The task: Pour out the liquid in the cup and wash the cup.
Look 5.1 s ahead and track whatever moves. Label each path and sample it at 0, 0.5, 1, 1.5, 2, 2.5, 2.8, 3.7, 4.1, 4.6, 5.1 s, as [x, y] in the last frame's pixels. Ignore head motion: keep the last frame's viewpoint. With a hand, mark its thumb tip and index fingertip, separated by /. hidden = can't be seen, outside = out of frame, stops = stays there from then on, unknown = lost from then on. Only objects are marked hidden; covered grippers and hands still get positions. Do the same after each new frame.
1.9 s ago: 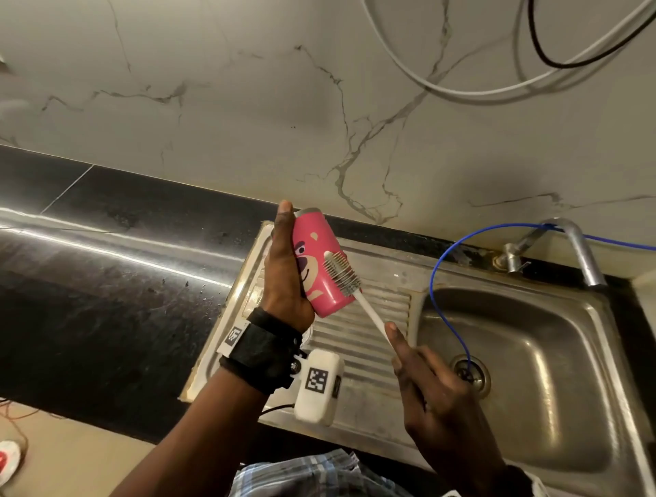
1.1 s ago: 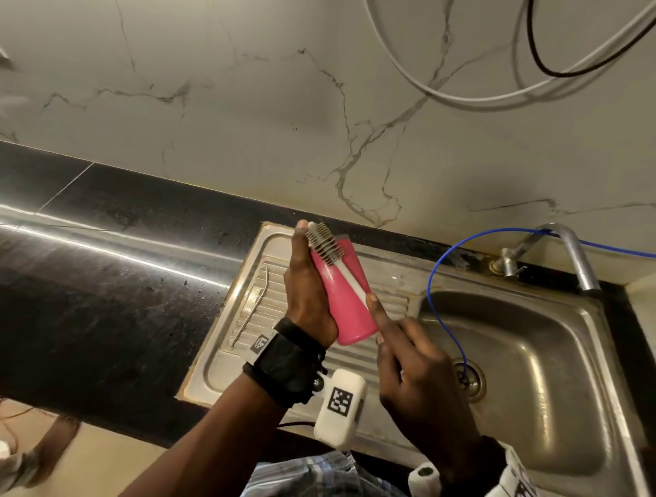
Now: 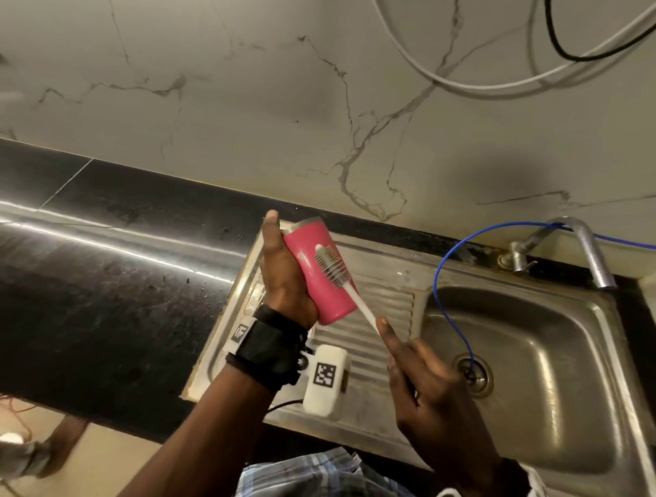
pink tumbler cup: [321, 271] [323, 276] [334, 285] [334, 286] [322, 268] [336, 268] [328, 264] [329, 263] [319, 267] [332, 283] [327, 278]
white bottle brush: [357, 299] [348, 303] [354, 282] [358, 276] [350, 311] [356, 299] [360, 310] [370, 296] [376, 314] [360, 317] [355, 317]
left hand: [279, 211]/[310, 238] [279, 219]/[324, 245] [292, 220]/[337, 243] [293, 219]/[341, 242] [273, 211]/[322, 236] [287, 210]/[335, 234] [279, 208]/[327, 229] [279, 203]/[330, 227] [275, 207]/[324, 232] [290, 223]/[333, 252] [280, 214]/[316, 243]
right hand: [391, 367]/[384, 316] [386, 367]/[375, 316] [387, 344]/[379, 295] [391, 334]/[381, 287] [392, 370]/[376, 323] [399, 362]/[385, 315] [404, 368]/[388, 322] [408, 362]/[396, 317] [413, 375]/[398, 332] [393, 382]/[384, 330] [393, 380]/[380, 329]

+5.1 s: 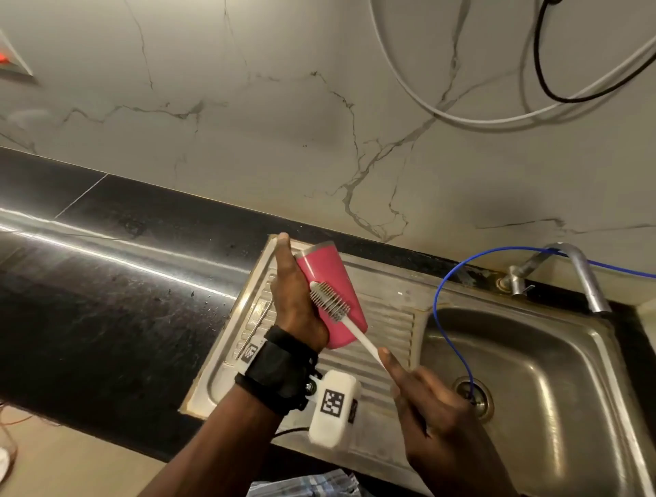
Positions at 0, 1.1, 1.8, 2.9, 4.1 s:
pink tumbler cup: [331, 294] [353, 307] [336, 290] [317, 276] [353, 292]
white bottle brush: [358, 333] [373, 306] [372, 316] [358, 336] [362, 313]
left hand: [289, 232]/[321, 260] [313, 238]/[360, 271] [293, 226]/[342, 253] [270, 219]/[323, 242] [319, 232]/[360, 257]
right hand: [394, 396]/[382, 345] [403, 370]/[394, 321] [406, 384]/[395, 336] [397, 402]/[387, 349] [396, 379]/[382, 333]

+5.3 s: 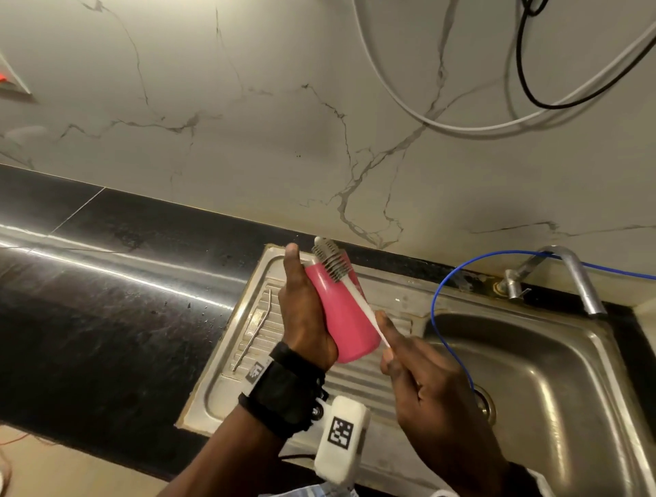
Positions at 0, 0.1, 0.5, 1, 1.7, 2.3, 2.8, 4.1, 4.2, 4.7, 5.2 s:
pink tumbler cup: [342, 308] [324, 291] [332, 296] [323, 291] [338, 302] [307, 273] [305, 274] [309, 286] [326, 297] [310, 288] [351, 300]
white bottle brush: [357, 296] [357, 319] [360, 308] [368, 319] [361, 310] [356, 335] [357, 332] [369, 336] [359, 324] [378, 344] [362, 323]
left hand: [296, 245]/[338, 270] [276, 236]/[319, 260] [284, 239]/[329, 263] [277, 237]/[326, 262] [294, 240]/[338, 265] [258, 220]/[307, 240] [256, 221]/[308, 239] [265, 230]/[315, 251] [283, 238]/[330, 263] [267, 234]/[322, 254] [320, 246]/[353, 263]
right hand: [392, 362]/[381, 310] [395, 383]/[383, 330] [396, 371]/[381, 323] [401, 385]/[385, 334] [391, 379]/[381, 333] [390, 403]/[379, 352] [395, 389]/[380, 347] [403, 402]/[391, 354] [394, 387]/[382, 340] [413, 410]/[397, 366] [395, 389]/[383, 341]

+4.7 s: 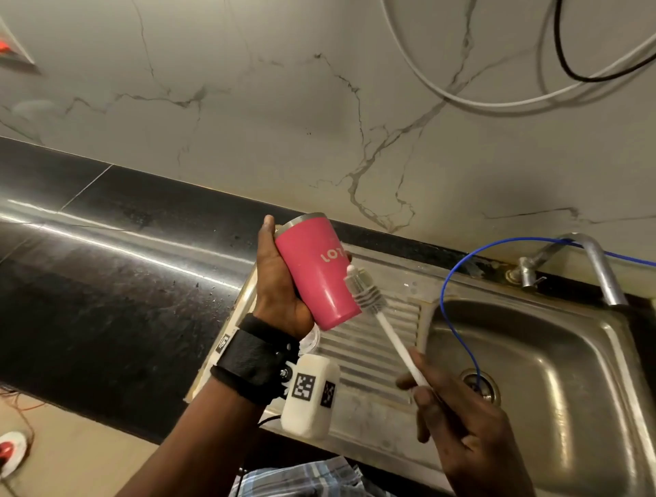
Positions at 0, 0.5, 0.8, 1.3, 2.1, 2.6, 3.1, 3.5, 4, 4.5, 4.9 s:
pink tumbler cup: [319, 271] [361, 283] [346, 283] [335, 280] [341, 311] [355, 320] [331, 281] [328, 265] [313, 255] [307, 253] [306, 253]
white bottle brush: [388, 329] [372, 307] [368, 312] [355, 297] [367, 311] [380, 312] [353, 311] [360, 285] [342, 284] [358, 315] [362, 306]
left hand: [276, 213]/[332, 235] [331, 227]/[364, 246] [311, 220]/[343, 252] [292, 217]/[332, 245] [301, 242]/[345, 270] [317, 246]/[364, 276] [286, 218]/[335, 247] [284, 209]/[334, 227] [269, 206]/[319, 224] [261, 204]/[310, 223] [262, 203]/[310, 219]
right hand: [422, 396]/[408, 352] [405, 375]/[394, 326] [395, 379]/[389, 325] [384, 361]/[380, 310] [395, 378]/[391, 324] [401, 381]/[396, 328] [386, 378]/[380, 325] [393, 344]/[386, 297] [381, 337]/[371, 296] [395, 369]/[385, 324] [394, 359]/[386, 314]

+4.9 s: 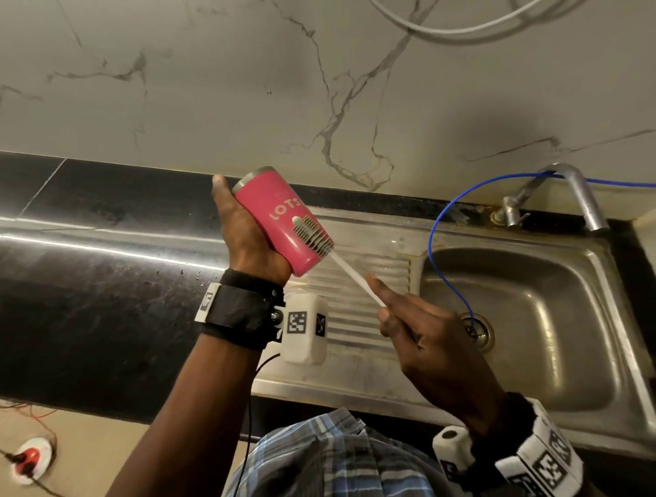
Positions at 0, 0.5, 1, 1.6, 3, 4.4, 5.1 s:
pink tumbler cup: [282, 220] [280, 221] [289, 226] [283, 229] [317, 241] [298, 219] [307, 221]
white bottle brush: [345, 266] [342, 255] [331, 244] [348, 268] [327, 228] [338, 270] [333, 267]
left hand: [224, 173]/[280, 184] [224, 177]/[279, 188] [226, 175]/[289, 190] [224, 180]/[286, 196] [270, 175]/[311, 201] [243, 156]/[288, 189] [252, 161]/[301, 190]
right hand: [384, 313]/[370, 270] [379, 298]/[364, 259] [367, 290]/[351, 251] [386, 319]/[370, 276] [360, 281]/[348, 235] [377, 321]/[365, 275] [373, 318]/[361, 268]

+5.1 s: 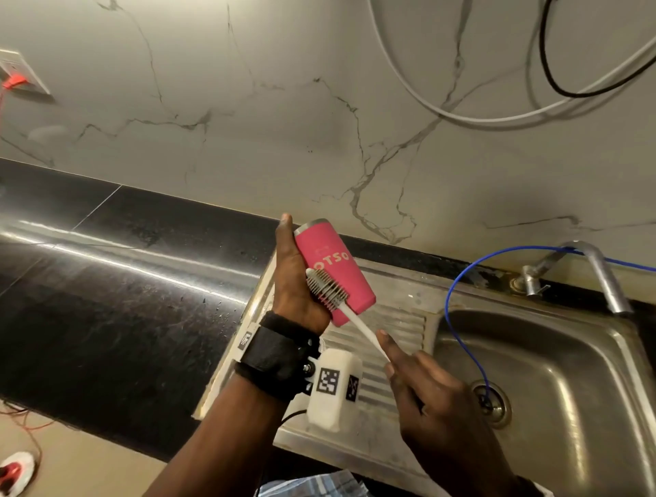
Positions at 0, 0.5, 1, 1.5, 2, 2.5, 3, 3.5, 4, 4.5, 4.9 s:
pink tumbler cup: [334, 272] [331, 271] [324, 261] [317, 263] [339, 281] [343, 288] [335, 273] [317, 271] [335, 277] [335, 277] [346, 284]
white bottle brush: [355, 319] [356, 309] [377, 316] [384, 324] [377, 327] [359, 285] [358, 315] [364, 334] [372, 303] [370, 299] [375, 288]
left hand: [293, 214]/[331, 243] [290, 213]/[329, 240] [282, 206]/[325, 228] [275, 208]/[325, 231] [323, 228]/[346, 247] [311, 221]/[343, 251] [291, 215]/[332, 242] [270, 219]/[313, 241] [297, 219]/[337, 246] [298, 217]/[338, 244] [309, 219]/[347, 247]
right hand: [389, 375]/[382, 324] [387, 365]/[382, 317] [409, 374]/[400, 326] [412, 381]/[406, 335] [406, 385]/[402, 335] [385, 341]/[383, 292] [388, 371]/[384, 321] [399, 394]/[386, 346] [397, 360]/[392, 314] [398, 359]/[392, 311] [400, 346]/[395, 304]

